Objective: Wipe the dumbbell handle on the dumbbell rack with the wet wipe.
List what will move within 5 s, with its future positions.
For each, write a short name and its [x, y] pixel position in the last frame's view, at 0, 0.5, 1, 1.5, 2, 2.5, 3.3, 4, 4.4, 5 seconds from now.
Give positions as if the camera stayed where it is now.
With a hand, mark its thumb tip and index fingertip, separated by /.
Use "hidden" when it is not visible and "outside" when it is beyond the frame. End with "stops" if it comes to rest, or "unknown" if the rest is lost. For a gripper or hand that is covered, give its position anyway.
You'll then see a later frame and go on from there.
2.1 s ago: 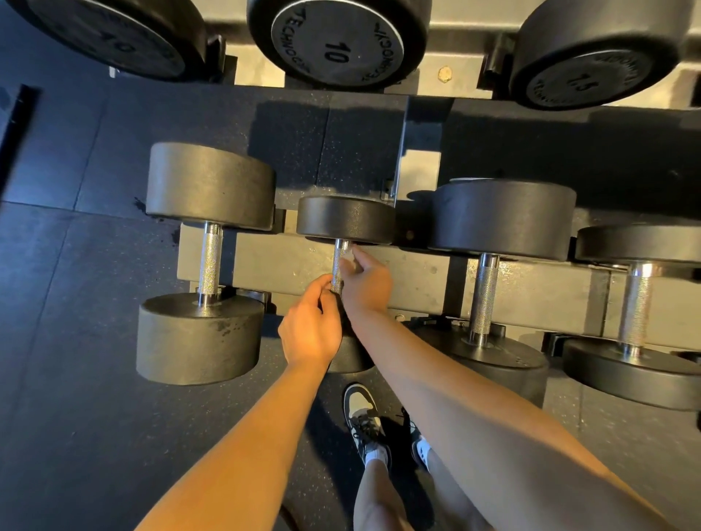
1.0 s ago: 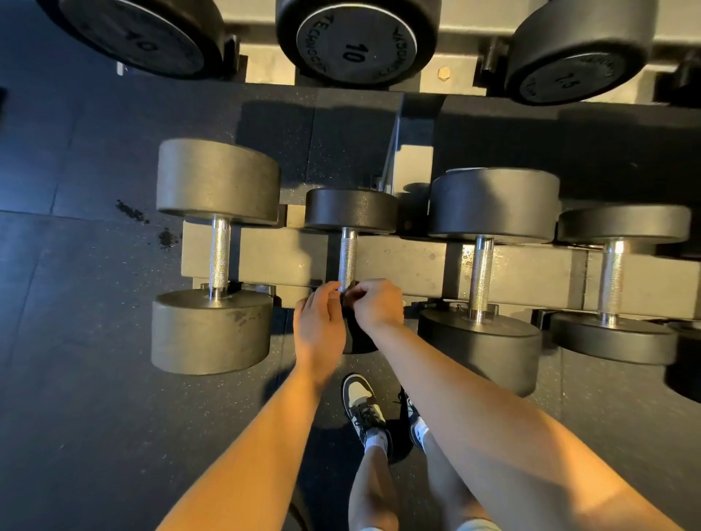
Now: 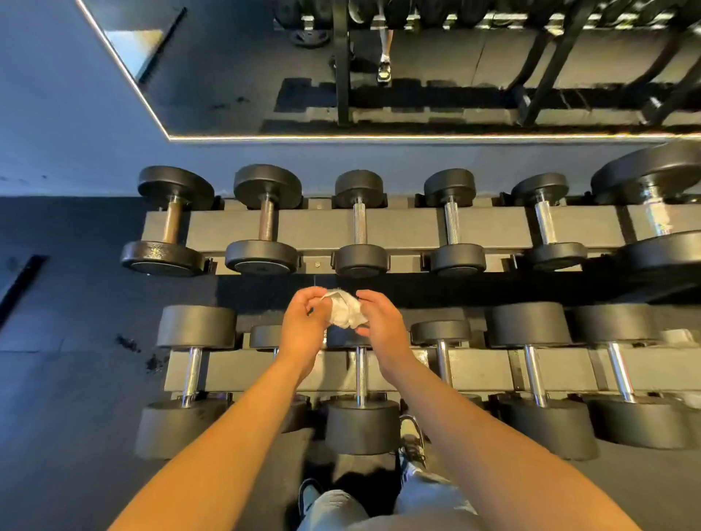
white wet wipe: [345, 310] [382, 277] [384, 266] [390, 263] [386, 248] [373, 219] [360, 206] [365, 222] [365, 222] [364, 231]
left hand: [328, 303]/[328, 293] [375, 267]/[365, 264] [370, 255]/[367, 241] [381, 261]/[375, 248] [372, 243]/[362, 247] [364, 227]/[371, 222] [355, 214]/[362, 202] [354, 215]/[364, 205] [352, 217]/[360, 210] [350, 217]/[358, 218]
right hand: [363, 303]/[357, 293] [389, 283]/[384, 267] [398, 256]/[396, 237] [406, 256]/[397, 250] [400, 237]/[400, 235] [372, 220]/[368, 210] [367, 208]/[361, 202] [369, 227]/[363, 220] [366, 227]/[362, 221] [368, 238]/[364, 232]

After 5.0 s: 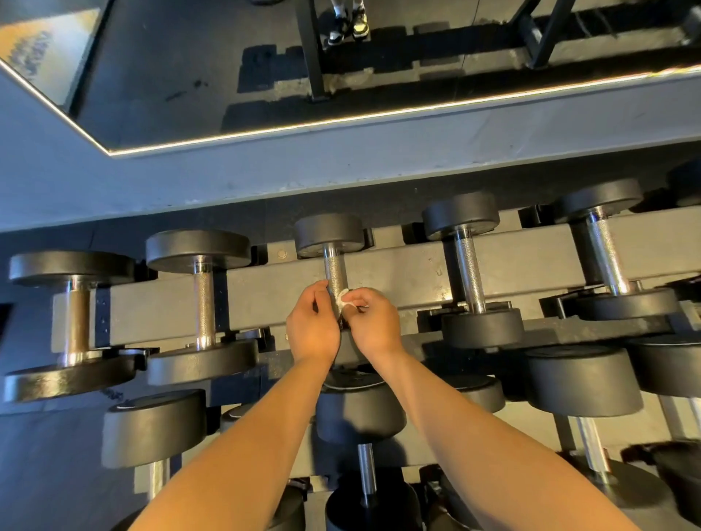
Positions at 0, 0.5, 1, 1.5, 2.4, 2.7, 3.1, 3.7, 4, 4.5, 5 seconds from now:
white wet wipe: [343, 299] [333, 287] [325, 263] [334, 268] [330, 270] [330, 282] [335, 273] [336, 272] [335, 262] [336, 271] [339, 312]
left hand: [319, 288]/[332, 283] [321, 293]/[333, 287] [317, 263]/[322, 254] [323, 269]/[327, 257] [321, 276]/[324, 262] [323, 287]/[325, 273] [327, 280]/[328, 265] [336, 283]/[337, 271] [330, 266]/[331, 256] [327, 273]/[331, 263] [336, 312]/[335, 306]
right hand: [350, 308]/[342, 302] [342, 291]/[334, 284] [342, 284]/[337, 268] [342, 284]/[336, 274] [344, 285]/[339, 273] [344, 284]/[340, 271] [344, 283]/[339, 270] [349, 285]/[341, 272] [348, 285]/[343, 271] [350, 287]/[342, 276] [358, 313]/[346, 301]

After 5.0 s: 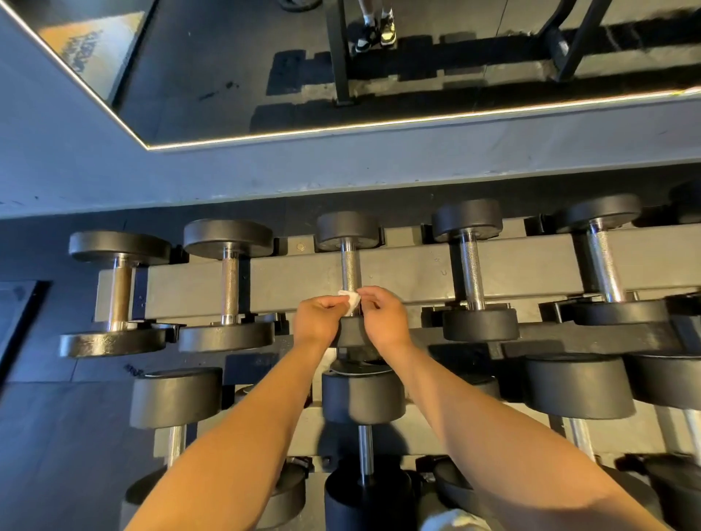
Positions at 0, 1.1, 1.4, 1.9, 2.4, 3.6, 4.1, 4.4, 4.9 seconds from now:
white wet wipe: [349, 301] [342, 253] [350, 286] [347, 298] [344, 302] [351, 268] [350, 281] [351, 283] [349, 306]
left hand: [347, 300]/[346, 295] [334, 281]/[341, 271] [331, 281]/[335, 271] [329, 299]/[336, 288] [327, 299]/[334, 290] [336, 280]/[345, 269] [335, 288]/[341, 276] [329, 305]/[341, 296] [332, 302]/[339, 292]
right hand: [366, 303]/[356, 291] [346, 259]/[340, 248] [346, 288]/[339, 280] [353, 301]/[346, 293] [345, 302]/[339, 299] [356, 272]/[350, 263] [354, 286]/[348, 277] [357, 285]/[349, 277] [353, 302]/[348, 299]

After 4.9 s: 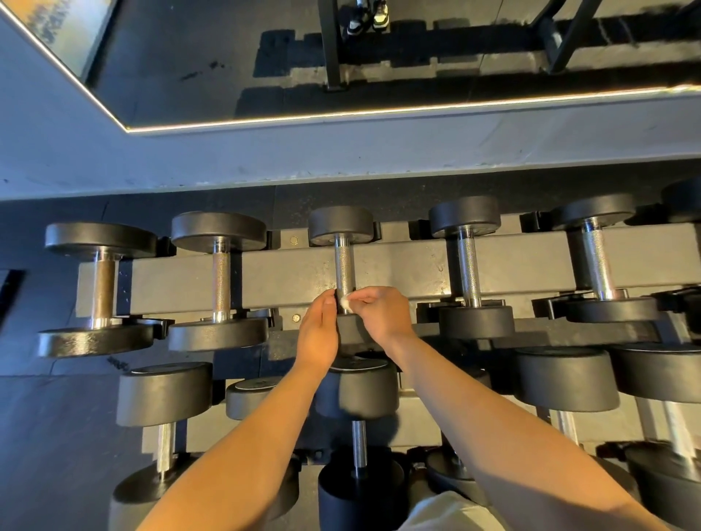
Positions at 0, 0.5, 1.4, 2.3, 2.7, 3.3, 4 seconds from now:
white wet wipe: [346, 303] [329, 263] [338, 241] [339, 260] [342, 261] [347, 260] [347, 296]
left hand: [328, 298]/[335, 289] [323, 267]/[324, 256] [338, 250]/[340, 247] [336, 263]/[339, 261] [340, 266]/[344, 261] [343, 266]/[343, 255] [345, 297]/[345, 291]
right hand: [350, 299]/[345, 296] [347, 269]/[346, 259] [353, 271]/[349, 257] [352, 271]/[348, 257] [352, 271]/[348, 258] [354, 271]/[348, 261] [358, 292]/[351, 279]

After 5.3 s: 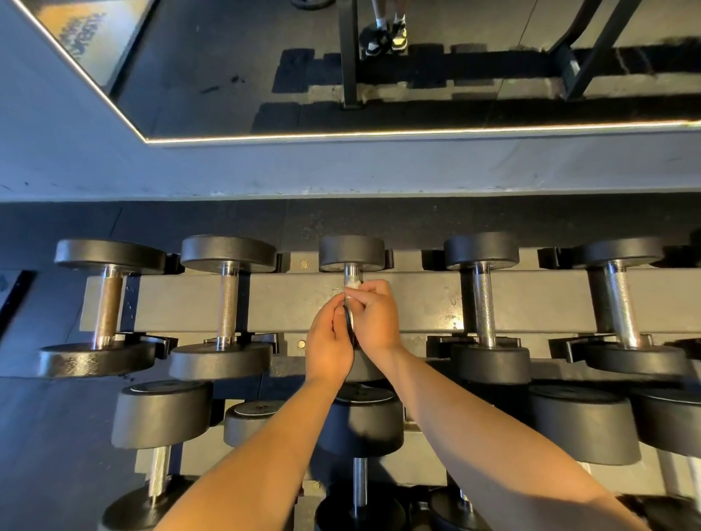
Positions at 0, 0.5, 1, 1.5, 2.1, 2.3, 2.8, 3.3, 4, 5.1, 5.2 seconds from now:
white wet wipe: [353, 287] [368, 294] [360, 297] [353, 294] [356, 295] [355, 313] [365, 337] [362, 303] [367, 312] [364, 299] [365, 305]
left hand: [339, 308]/[347, 294] [341, 308]/[346, 292] [339, 308]/[347, 293] [339, 308]/[347, 293] [338, 315]/[351, 305] [333, 332]/[348, 323] [339, 319]/[352, 313] [338, 318]/[346, 306] stops
right hand: [356, 300]/[355, 293] [363, 295]/[359, 290] [360, 300]/[354, 283] [353, 298]/[347, 286] [357, 304]/[353, 289] [356, 314]/[352, 308] [363, 337]/[365, 329] [365, 303]/[363, 301] [367, 311]/[368, 307] [365, 303]/[362, 295] [367, 307]/[364, 302]

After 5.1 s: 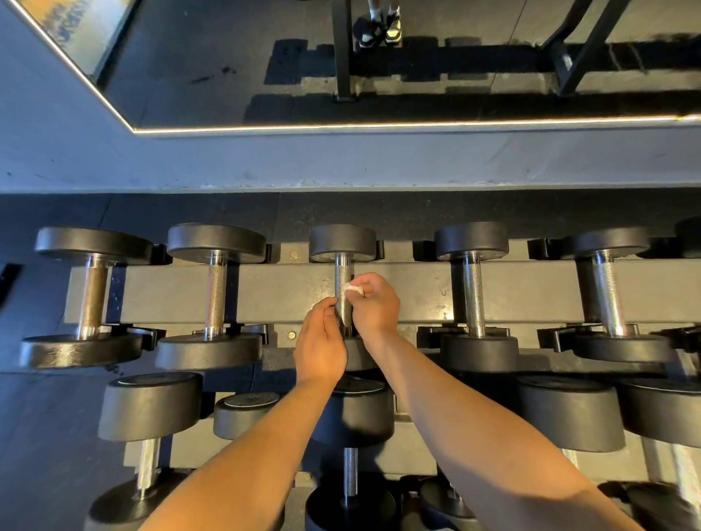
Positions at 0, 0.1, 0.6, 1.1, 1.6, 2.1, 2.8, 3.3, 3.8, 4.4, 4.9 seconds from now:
white wet wipe: [354, 289] [355, 294] [354, 293] [327, 302] [336, 260] [333, 267] [342, 319] [360, 371] [370, 506] [347, 525] [356, 457]
left hand: [325, 308]/[335, 298] [325, 310]/[335, 298] [325, 309]/[335, 298] [324, 312]/[327, 300] [335, 269]/[340, 262] [331, 277]/[334, 266] [339, 321]/[340, 314] [354, 379]/[365, 367] [379, 517]/[382, 497] [336, 520]/[347, 519] [337, 471]/[351, 468]
right hand: [354, 293]/[352, 285] [357, 297]/[353, 291] [353, 294]/[352, 291] [335, 303]/[327, 299] [349, 296]/[347, 280] [348, 299]/[346, 284] [360, 307]/[352, 295] [366, 371]/[358, 363] [383, 500]/[374, 496] [354, 525]/[347, 515] [363, 458]/[357, 450]

